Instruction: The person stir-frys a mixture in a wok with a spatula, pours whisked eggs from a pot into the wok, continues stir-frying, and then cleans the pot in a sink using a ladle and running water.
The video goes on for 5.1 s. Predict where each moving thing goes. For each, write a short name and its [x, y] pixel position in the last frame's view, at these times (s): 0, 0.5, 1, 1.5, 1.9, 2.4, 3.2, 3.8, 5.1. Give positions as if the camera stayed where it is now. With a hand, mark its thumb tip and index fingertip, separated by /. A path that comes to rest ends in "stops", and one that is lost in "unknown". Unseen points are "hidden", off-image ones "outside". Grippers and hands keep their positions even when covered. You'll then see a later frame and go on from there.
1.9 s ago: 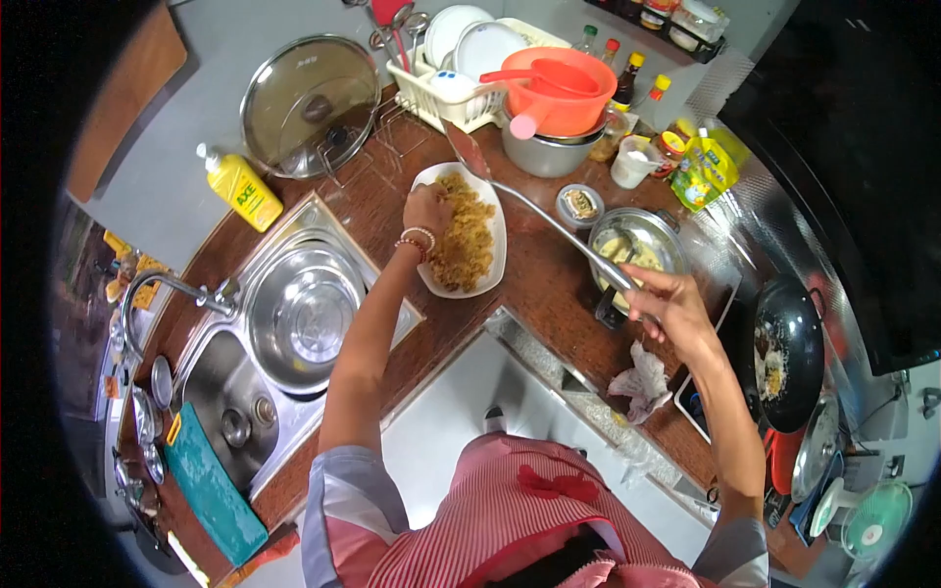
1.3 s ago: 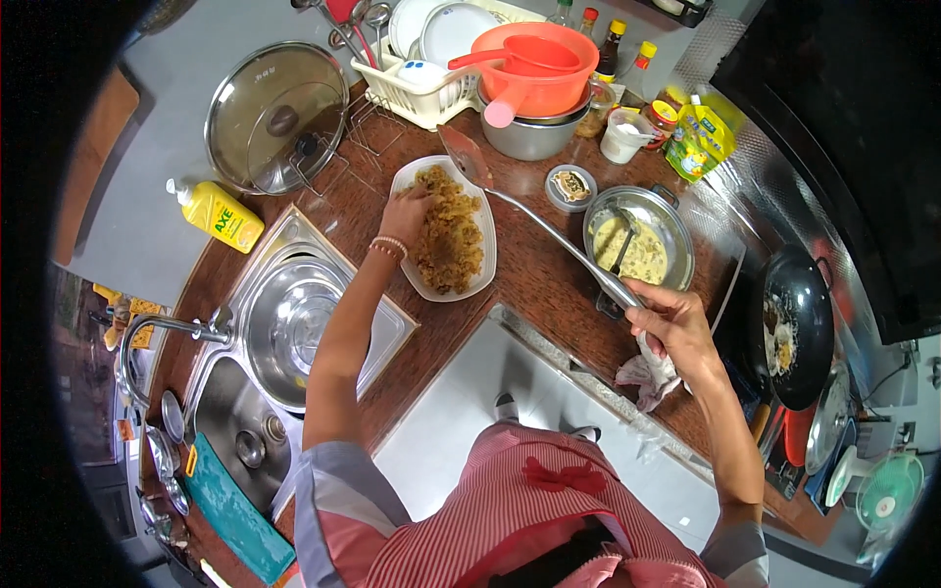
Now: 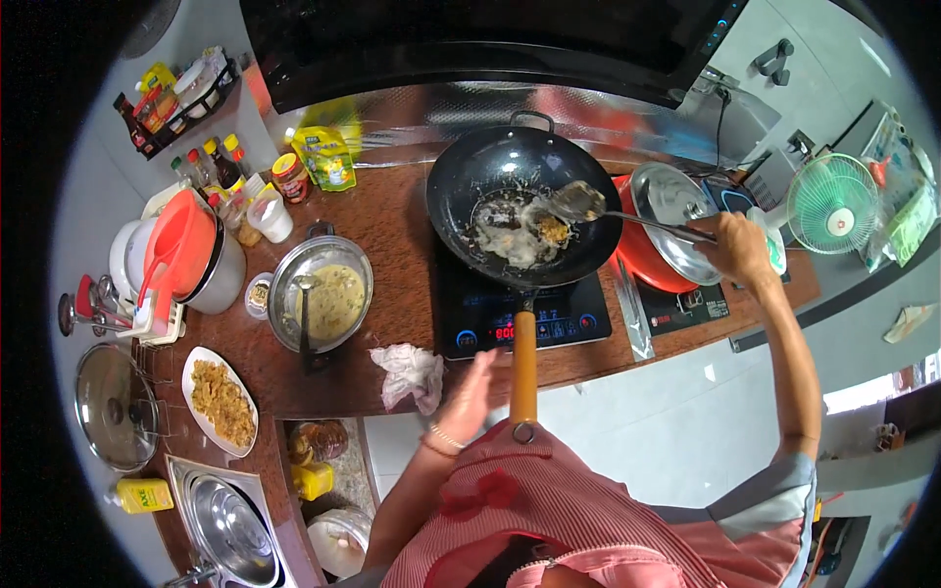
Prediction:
long metal spatula: [629, 218] [612, 215] [592, 204] [608, 223] [553, 220] [558, 202] [569, 231] [528, 215] [538, 155]
small fried egg piece: [553, 229] [534, 215] [491, 204] [498, 204] [494, 192] [509, 152] [520, 191] [530, 229] [530, 229]
left hand: [477, 354]/[502, 354] [511, 342]/[536, 344] [509, 343]/[534, 345] [508, 341]/[534, 343] [512, 340]/[536, 343] [507, 341]/[531, 342] [508, 341]/[533, 342] [493, 332]/[519, 338] [496, 334]/[523, 339]
right hand: [701, 238]/[698, 227] [672, 208]/[660, 194] [661, 211]/[647, 196] [681, 226]/[670, 210] [608, 244]/[609, 229] [616, 233]/[608, 223] [624, 263]/[627, 248] [593, 220]/[585, 206] [593, 155]/[589, 148]

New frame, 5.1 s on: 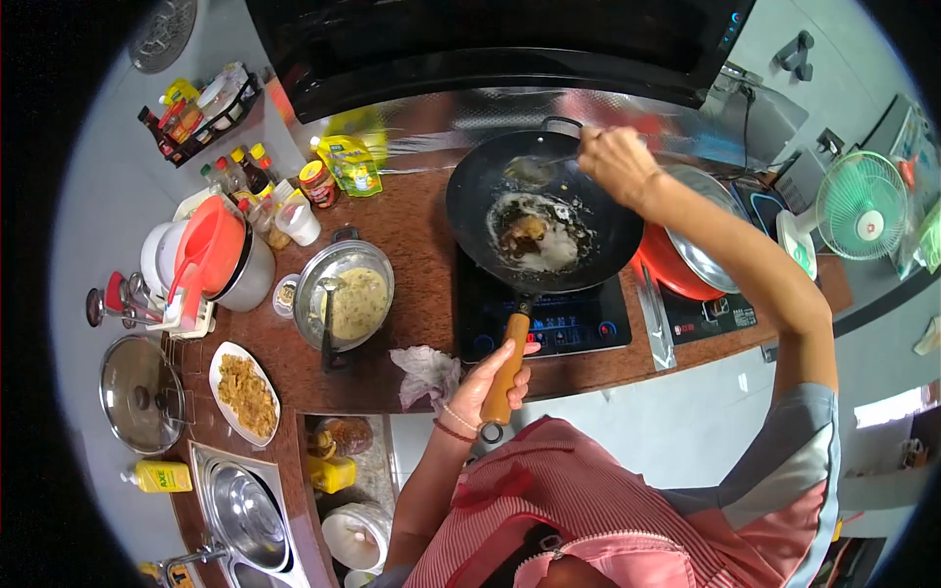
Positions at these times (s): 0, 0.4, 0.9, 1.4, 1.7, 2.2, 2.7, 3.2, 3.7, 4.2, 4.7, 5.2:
long metal spatula: [556, 162] [606, 201] [625, 231] [603, 220] [596, 221] [589, 224] [600, 210] [616, 213] [603, 252] [578, 223] [588, 202] [594, 245]
small fried egg piece: [528, 229] [528, 229] [528, 229] [528, 229] [528, 229] [528, 229] [528, 229] [528, 229] [525, 238] [503, 190] [520, 199] [553, 219]
right hand: [611, 160]/[607, 154] [691, 216]/[690, 209] [702, 227]/[688, 219] [676, 230]/[665, 211] [671, 227]/[671, 223] [669, 234]/[662, 227] [685, 229]/[670, 221] [702, 241]/[692, 221] [676, 260]/[675, 251] [652, 243]/[647, 244] [649, 228]/[651, 225] [657, 272]/[669, 263]

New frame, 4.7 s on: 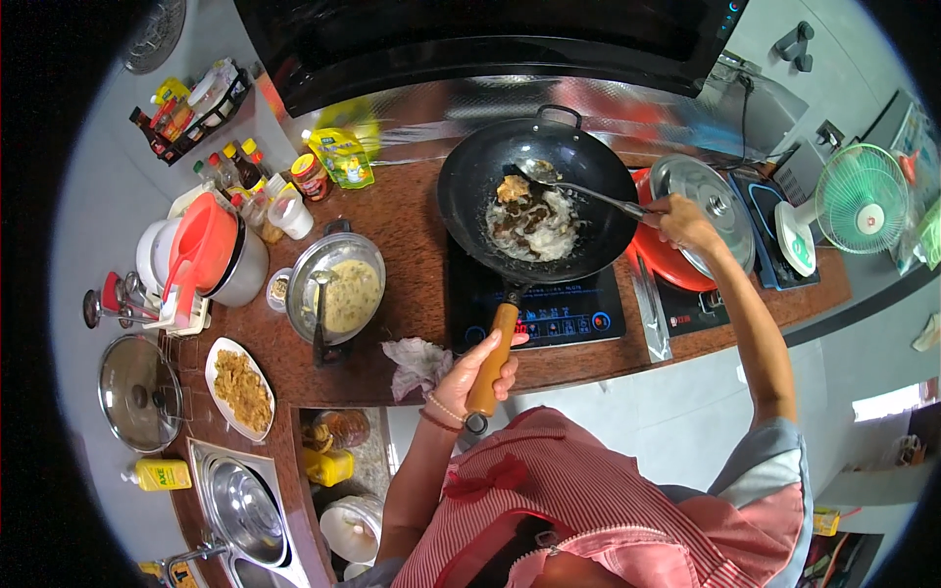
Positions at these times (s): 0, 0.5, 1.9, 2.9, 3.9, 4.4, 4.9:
long metal spatula: [582, 191] [587, 235] [600, 217] [586, 145] [491, 189] [496, 210] [488, 207]
white oval plate of fried egg: [240, 388] [240, 388] [240, 388] [240, 388] [240, 388] [240, 388] [250, 406]
small fried egg piece: [512, 188] [546, 208] [517, 207] [504, 215] [504, 215] hidden hidden
right hand: [644, 218]/[647, 215] [652, 263]/[665, 253] [672, 223]/[662, 209] [626, 105]/[621, 97] [531, 142]/[533, 136] [551, 153]/[539, 160] [552, 161]/[532, 159]

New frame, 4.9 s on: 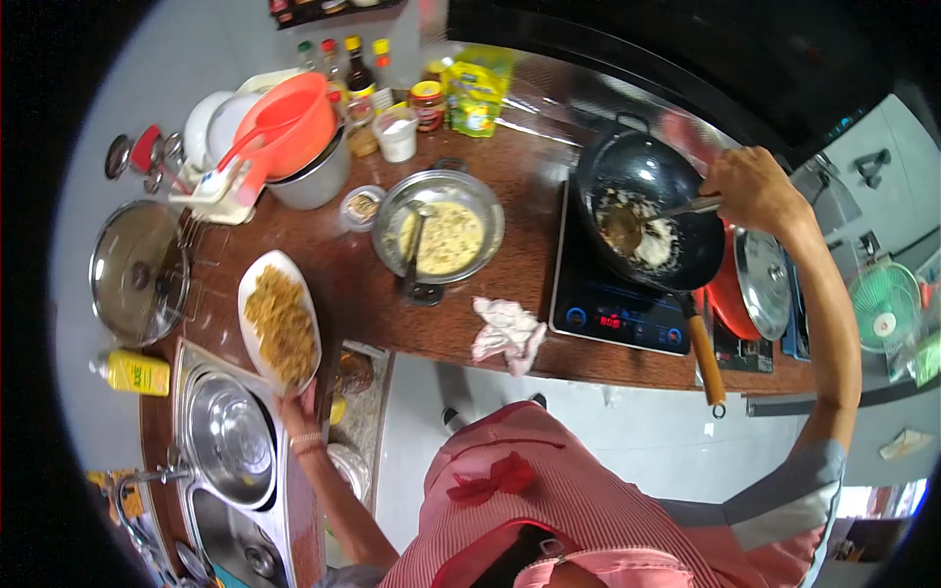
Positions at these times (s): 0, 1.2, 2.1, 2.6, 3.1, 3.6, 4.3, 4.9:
long metal spatula: [665, 213] [700, 215] [729, 211] [724, 239] [657, 274] [723, 224] [706, 220] [683, 172]
white oval plate of fried egg: [279, 322] [539, 318] [553, 309] [545, 325] [520, 335] [504, 321] [510, 331] [524, 316]
small fried egg piece: hidden [593, 245] [608, 241] [552, 275] hidden hidden hidden hidden
left hand: [296, 386]/[282, 371] [471, 384]/[468, 350] [486, 362]/[486, 331] [472, 385]/[471, 351] [453, 400]/[448, 362] [440, 406]/[432, 367] [448, 419]/[439, 378] [462, 396]/[456, 360]
right hand: [733, 204]/[716, 194] [749, 201]/[731, 187] [809, 210]/[789, 189] [810, 247]/[794, 217] [745, 286]/[730, 256] [777, 269]/[773, 250] [754, 227]/[749, 219] [734, 162]/[725, 151]

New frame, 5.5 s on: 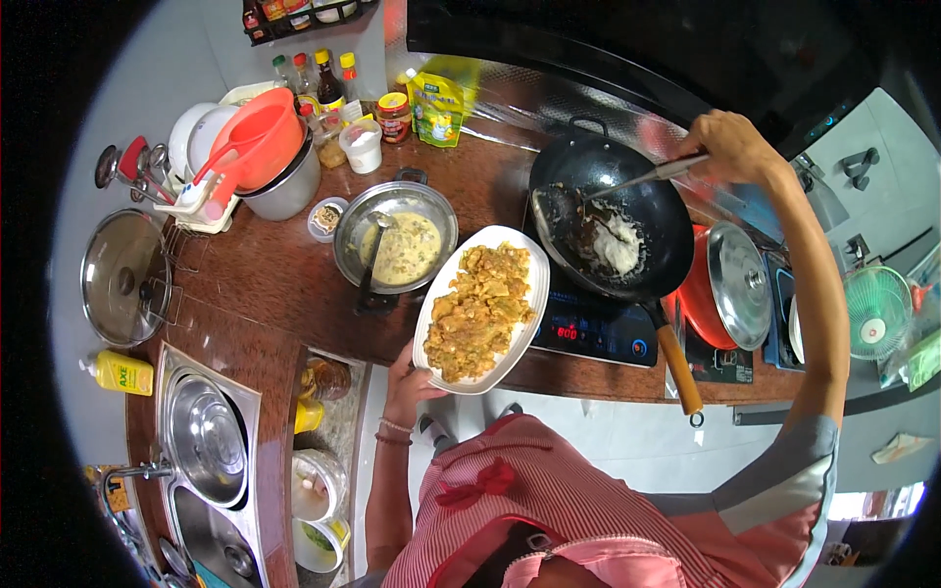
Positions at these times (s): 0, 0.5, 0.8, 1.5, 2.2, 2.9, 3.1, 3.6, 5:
long metal spatula: [620, 187] [616, 255] [584, 293] [484, 302] [296, 314] [289, 297] stops
black wok with wooden handle: [612, 216] [612, 216] [612, 216] [612, 216] [612, 216] [612, 216] [612, 216] [592, 224] [618, 232]
white oval plate of fried egg: [481, 310] [479, 310] [464, 321] [369, 341] [257, 328] [239, 329] stops
left hand: [428, 369]/[425, 335] [425, 368]/[422, 331] [414, 388]/[409, 349] [365, 429]/[342, 395] [268, 392]/[260, 381] [329, 351]/[337, 344] [388, 343]/[398, 345] [430, 358]/[435, 357] [381, 326]/[383, 319]
right hand: [702, 174]/[683, 154] [764, 273]/[743, 243] [749, 322]/[732, 296] [586, 347]/[577, 320] [361, 339]/[358, 324] [437, 369]/[416, 349] [598, 335]/[600, 306] [696, 335]/[707, 311] [364, 303]/[380, 289]

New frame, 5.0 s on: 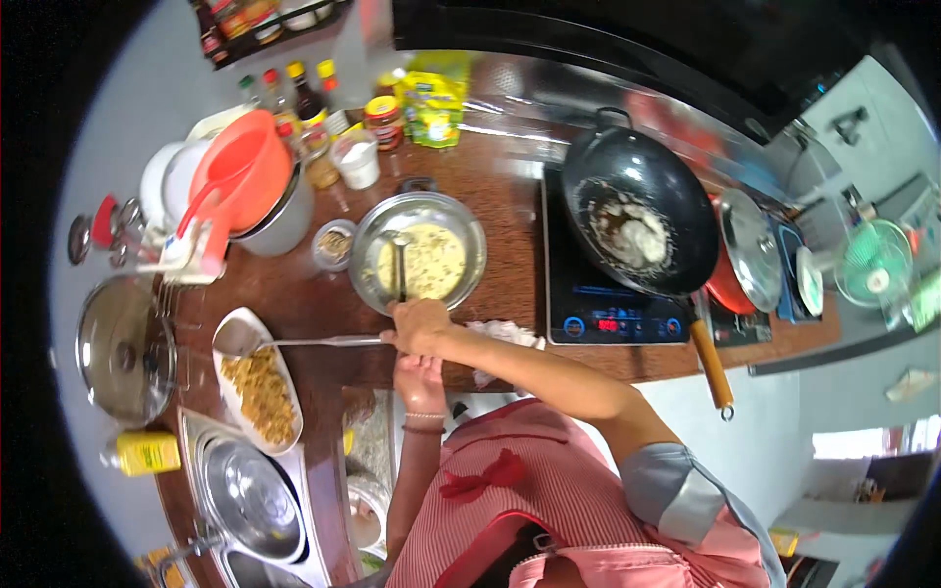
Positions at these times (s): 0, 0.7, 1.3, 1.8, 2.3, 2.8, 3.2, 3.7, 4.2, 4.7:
steel pot of egg batter: [418, 254] [421, 257] [435, 241] [458, 217] [508, 192] [550, 175] [573, 164] [602, 160] [623, 140] [631, 157]
small steel ladle with dark handle: [400, 270] [444, 235] [473, 230] [472, 252] [535, 166] [605, 152] [634, 158] [670, 157] [682, 162] [677, 175]
left hand: [410, 353]/[411, 345] [430, 316]/[436, 315] [406, 314]/[410, 313] [381, 279]/[396, 279] [414, 236]/[425, 239] [456, 199]/[465, 217] [487, 181]/[496, 190] [524, 167]/[528, 174] [557, 140]/[556, 151] [567, 161]/[569, 171]
right hand: [387, 331]/[400, 312] [493, 273]/[475, 244] [530, 254]/[517, 228] [556, 294]/[524, 254] [592, 235]/[578, 192] [656, 230]/[648, 186] [669, 237]/[667, 197] [693, 236]/[699, 196] [714, 236]/[717, 200] [690, 240]/[697, 205]

